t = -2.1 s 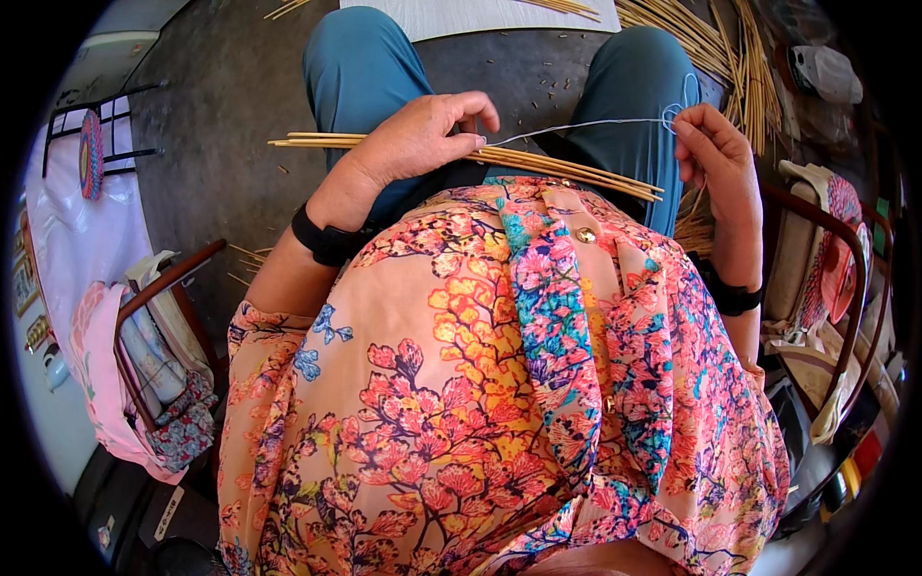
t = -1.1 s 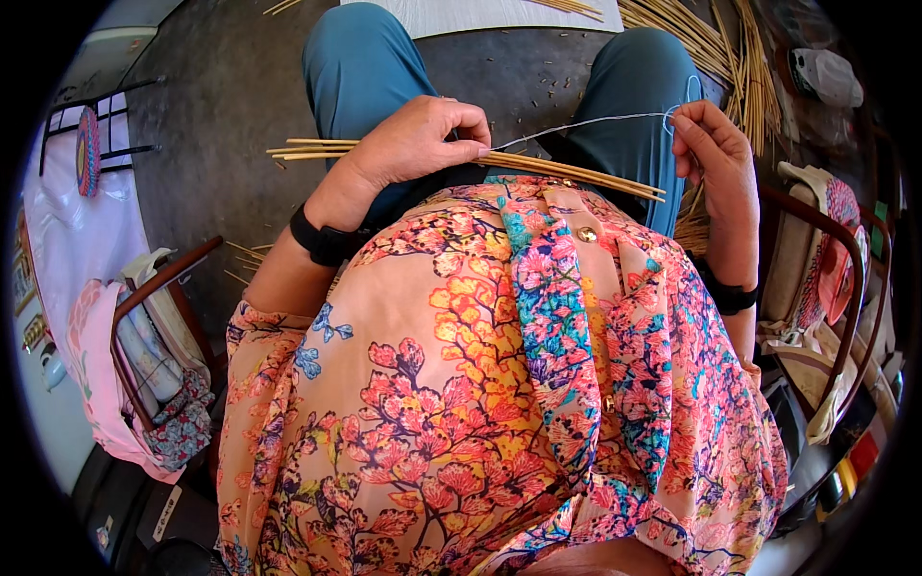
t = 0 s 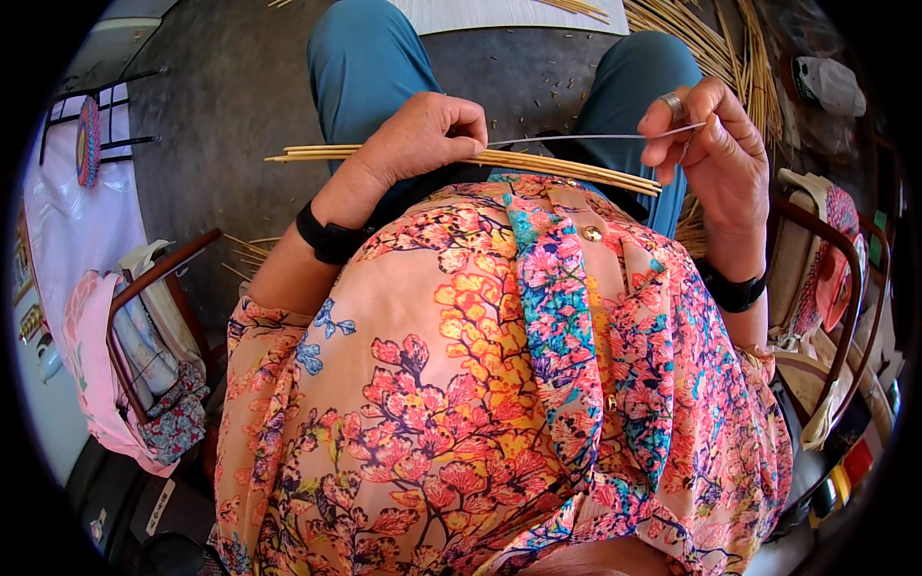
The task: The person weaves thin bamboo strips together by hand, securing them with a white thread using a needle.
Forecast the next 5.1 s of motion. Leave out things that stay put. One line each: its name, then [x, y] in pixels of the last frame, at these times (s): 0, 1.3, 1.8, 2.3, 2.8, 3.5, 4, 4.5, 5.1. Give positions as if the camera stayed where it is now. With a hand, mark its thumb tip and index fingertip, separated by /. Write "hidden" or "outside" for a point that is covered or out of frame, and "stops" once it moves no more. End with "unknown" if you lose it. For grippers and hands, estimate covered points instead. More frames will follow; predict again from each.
bundle of stitched bamboo strips: [483, 157] [465, 159] [462, 160] [472, 153] [470, 132] [460, 140] [473, 139] [445, 201] [445, 201]
white thread: [591, 137] [582, 115] [581, 102] [590, 93] [599, 74] [524, 51] [670, 37] [577, 97] [573, 124]
sewing needle: [680, 130] hidden hidden hidden hidden hidden hidden outside outside
left hand: [477, 148]/[474, 147] [474, 142]/[480, 144] [475, 147]/[474, 146] [470, 153]/[469, 147] [471, 134]/[480, 126] [453, 138]/[462, 125] [446, 146]/[454, 131] outside [463, 3]/outside
right hand: [717, 113]/[694, 113] [698, 69]/[684, 75] [699, 51]/[681, 53] [721, 41]/[700, 38] [711, 22]/[695, 18] outside unknown

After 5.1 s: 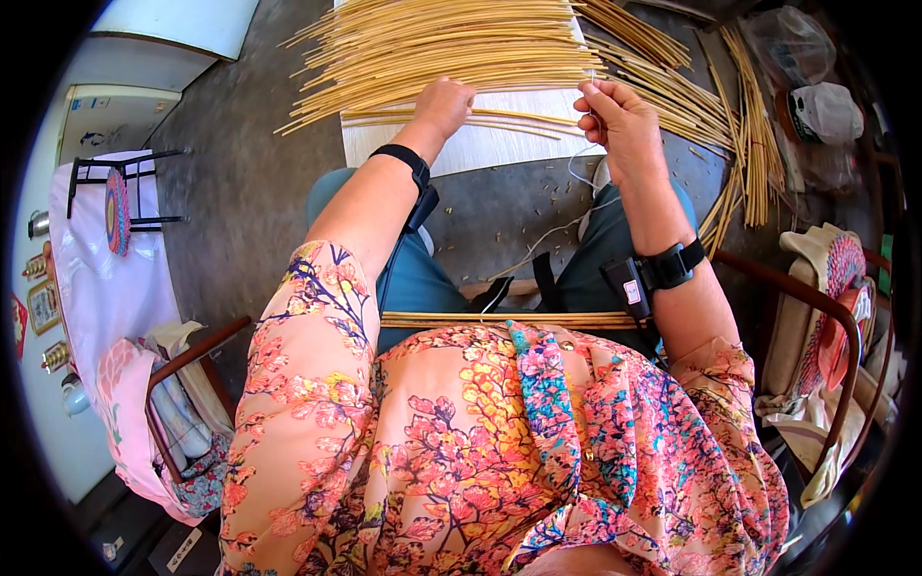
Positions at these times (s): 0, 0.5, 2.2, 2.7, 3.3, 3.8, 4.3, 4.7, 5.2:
pair of thin bamboo strips: hidden hidden [459, 97] [462, 91] outside [501, 80] [506, 96] [445, 67] [464, 67]
white thread: [569, 223] [571, 228] hidden [573, 226] [564, 213] [558, 214] [556, 211] [569, 191] [552, 179]
sewing needle: [592, 78] [617, 77] hidden [607, 77] [597, 48] hidden hidden hidden hidden
left hand: [467, 109]/[465, 105] [467, 105]/[464, 105] [471, 98]/[474, 97] [472, 97]/[474, 98] outside [492, 65]/[502, 74] [498, 87]/[508, 91] [447, 62]/[451, 62] [464, 69]/[461, 66]
right hand: [589, 86]/[584, 88] [612, 84]/[606, 85] unknown

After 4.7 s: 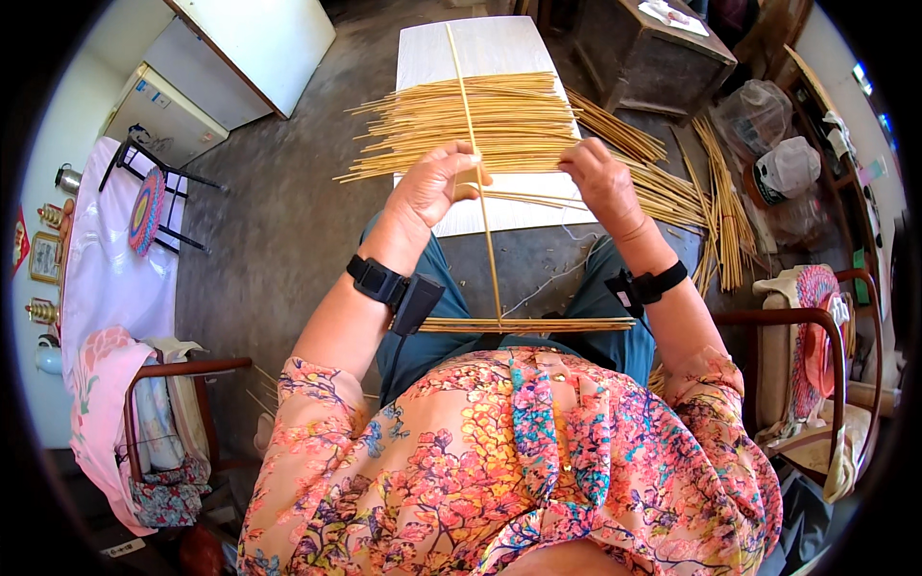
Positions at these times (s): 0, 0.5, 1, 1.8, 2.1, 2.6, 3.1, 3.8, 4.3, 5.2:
pair of thin bamboo strips: [475, 161] [489, 164] [452, 147] [491, 168] [499, 174] [509, 185] [508, 194] [477, 186] stops
white thread: [565, 271] [551, 262] [532, 239] [506, 247] [503, 256] [525, 243] [511, 269] [508, 278] stops
sewing needle: hidden hidden hidden hidden hidden hidden [532, 174] [498, 194] stops
left hand: [478, 158]/[480, 158] [489, 165]/[487, 163] [456, 148]/[458, 145] [467, 167]/[468, 163] [472, 177]/[475, 173] [487, 189]/[494, 184] [499, 197]/[501, 198] [477, 186]/[483, 189] stops
right hand: [565, 170]/[560, 162] [509, 203]/[514, 206] [530, 189]/[534, 190] [533, 167]/[529, 166] [531, 166]/[527, 165] [537, 171]/[535, 181] [528, 182]/[524, 188] [505, 209]/[505, 217] stops

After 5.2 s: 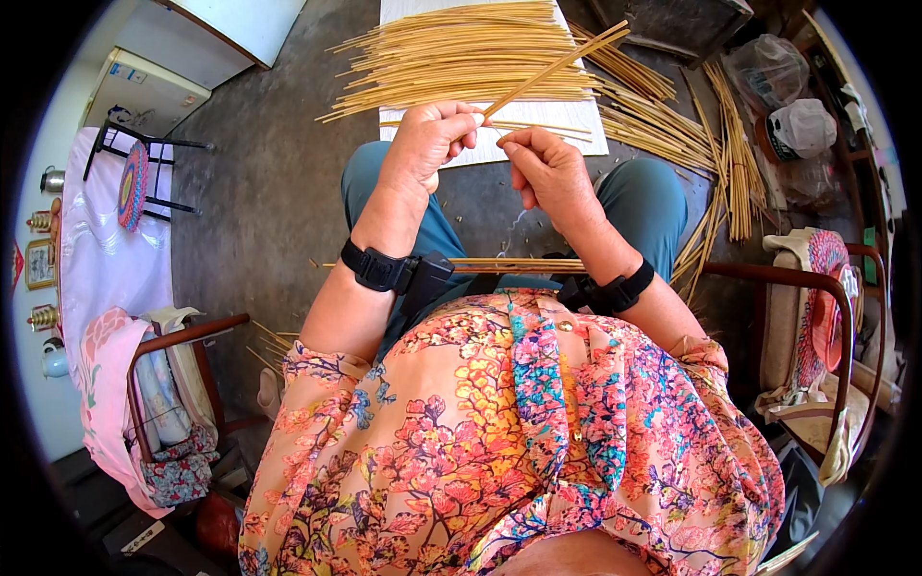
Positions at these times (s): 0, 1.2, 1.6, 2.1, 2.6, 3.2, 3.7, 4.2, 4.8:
bundle of stitched bamboo strips: [490, 265] [490, 265] [490, 265] [490, 265] [490, 265] [490, 265] [490, 265] [490, 265] [501, 201]
pair of thin bamboo strips: [481, 117] [495, 125] [499, 125] [508, 127] [506, 128] [496, 122] [503, 140] [496, 169] [503, 188]
white thread: [514, 225] [511, 228] [511, 226] [516, 221] [520, 216] [526, 179] [505, 182] [490, 226] [706, 147]
left hand: [477, 118]/[488, 123] [493, 127]/[495, 129] [496, 128]/[496, 131] [502, 130]/[504, 135] [498, 132]/[503, 134] [497, 126]/[495, 125] [521, 140]/[510, 131] [518, 169]/[511, 165] [511, 182]/[511, 178]

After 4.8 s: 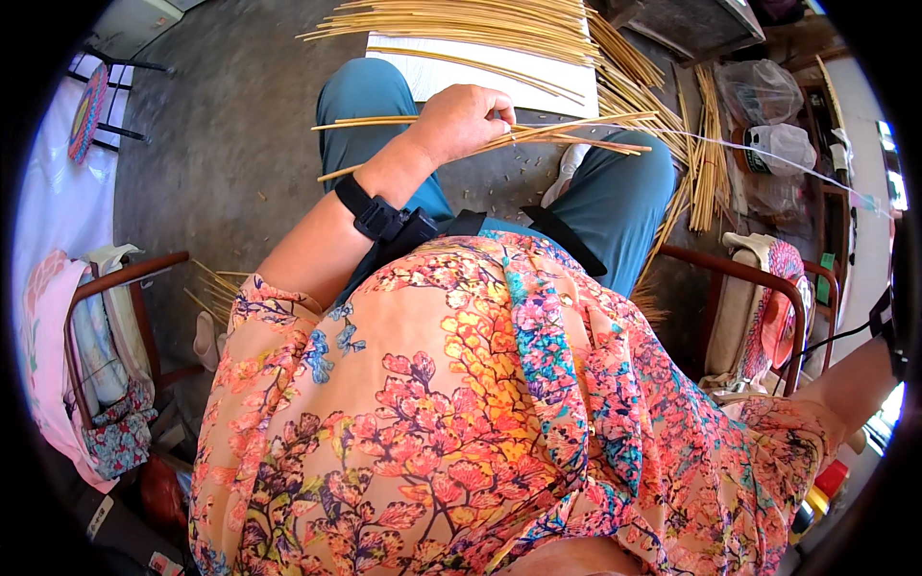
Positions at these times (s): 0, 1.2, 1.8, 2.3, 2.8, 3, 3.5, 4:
bundle of stitched bamboo strips: [501, 140] [504, 199] [491, 201] [483, 200] stops
white thread: [720, 143] [672, 131] [542, 173] [517, 184] [502, 181] [498, 179] [499, 174] [511, 176]
left hand: [508, 125]/[507, 122] [511, 210]/[512, 198] [521, 194]/[520, 190] [512, 189]/[506, 186] [510, 180]/[504, 177] [509, 167]/[504, 168] [509, 158]/[503, 159] [492, 189]/[487, 182]
right hand: [821, 133]/[816, 131] [701, 104]/[700, 103] [552, 148]/[552, 153] [527, 171]/[525, 175] [517, 173]/[522, 173] [516, 171]/[520, 172] [519, 159]/[517, 156] [532, 138]/[524, 148]

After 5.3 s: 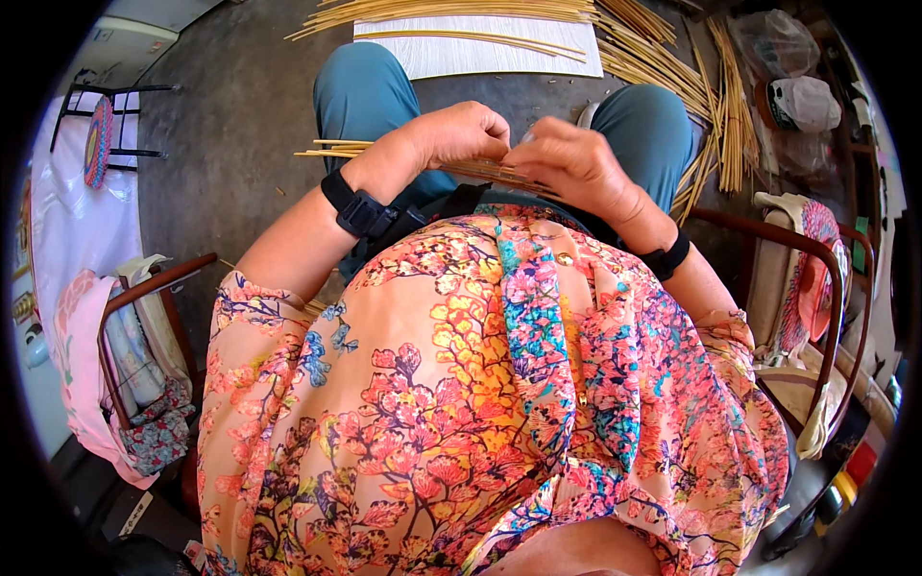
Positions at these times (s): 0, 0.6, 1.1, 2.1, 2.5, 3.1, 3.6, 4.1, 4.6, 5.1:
white thread: [503, 160] [518, 151] [501, 159] [493, 169] [492, 167] [500, 164] [500, 154] [497, 152] [516, 146] [531, 131]
left hand: [508, 157]/[499, 160] [494, 156]/[488, 149] [490, 151]/[485, 148] [496, 163]/[498, 161] [495, 158]/[496, 156] [497, 155]/[496, 159] [493, 141]/[489, 145] [498, 137]/[487, 149] [518, 83]/[506, 131] [469, 104]/[463, 110]
right hand: [526, 167]/[520, 157] [538, 140]/[533, 133] [521, 156]/[515, 151] [511, 165]/[503, 158] [509, 162]/[505, 154] [520, 143]/[514, 139] [509, 153]/[506, 151] [513, 141]/[506, 148] [521, 111]/[520, 117] [609, 150]/[605, 148]

